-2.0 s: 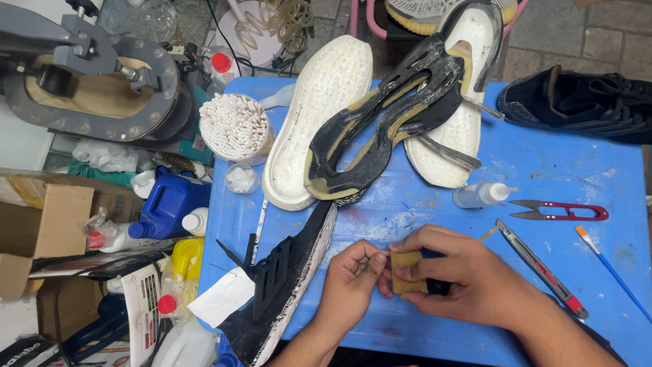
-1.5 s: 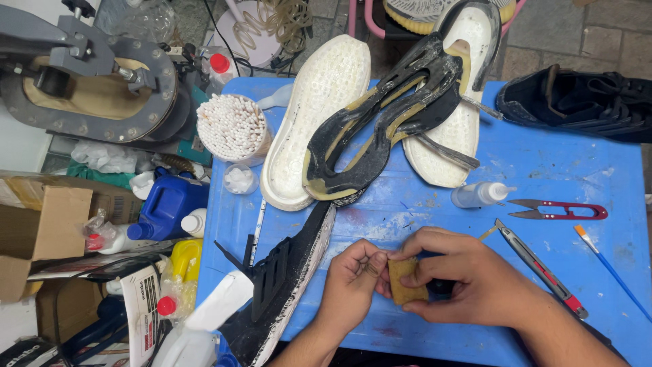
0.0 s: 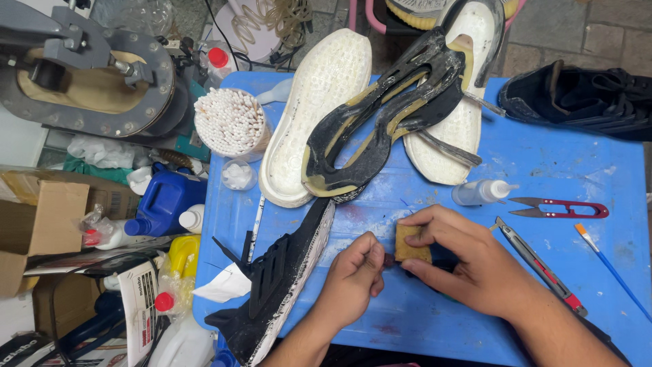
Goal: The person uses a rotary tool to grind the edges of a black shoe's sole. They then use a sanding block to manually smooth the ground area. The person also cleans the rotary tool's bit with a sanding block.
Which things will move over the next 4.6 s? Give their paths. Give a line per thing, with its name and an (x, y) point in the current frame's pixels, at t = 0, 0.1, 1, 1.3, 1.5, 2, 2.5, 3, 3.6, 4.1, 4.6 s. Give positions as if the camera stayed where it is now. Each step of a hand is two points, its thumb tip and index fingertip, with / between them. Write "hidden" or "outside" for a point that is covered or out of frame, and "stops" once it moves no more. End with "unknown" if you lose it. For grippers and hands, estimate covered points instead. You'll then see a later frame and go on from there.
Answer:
tan sanding block: (412, 244) (413, 243) (405, 277) (406, 264) (406, 263) (412, 246) (406, 250) (402, 277) (414, 243) (404, 254) (418, 232)
black and teal rotary tool: (444, 267) (437, 285) (438, 290) (437, 280) (437, 278) (443, 265) (436, 268) (433, 289) (443, 263) (435, 275) (436, 280)
right hand: (411, 268)/(415, 244) (410, 267)/(415, 244) (407, 309)/(413, 287) (407, 295)/(424, 276) (409, 295)/(419, 273) (410, 273)/(419, 249) (403, 277)/(412, 258) (407, 305)/(412, 286) (411, 268)/(423, 244) (405, 282)/(419, 266) (422, 261)/(418, 233)

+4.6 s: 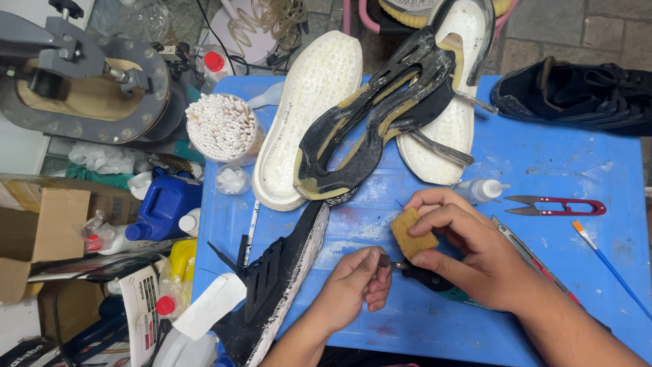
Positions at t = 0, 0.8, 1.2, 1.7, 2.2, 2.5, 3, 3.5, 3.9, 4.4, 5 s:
tan sanding block: (413, 233) (404, 245) (400, 256) (401, 265) (403, 277) (402, 255) (402, 268) (400, 279) (415, 252) (410, 257) (408, 258)
black and teal rotary tool: (433, 280) (439, 265) (433, 271) (434, 278) (435, 286) (434, 269) (434, 279) (435, 292) (445, 290) (445, 270) (444, 274)
right hand: (417, 262)/(413, 234) (406, 270)/(397, 242) (404, 285)/(389, 257) (407, 297)/(395, 269) (413, 307)/(396, 283) (406, 283)/(400, 258) (405, 297)/(392, 271) (406, 306)/(386, 287) (416, 273)/(405, 248) (412, 283)/(399, 251) (413, 287)/(398, 254)

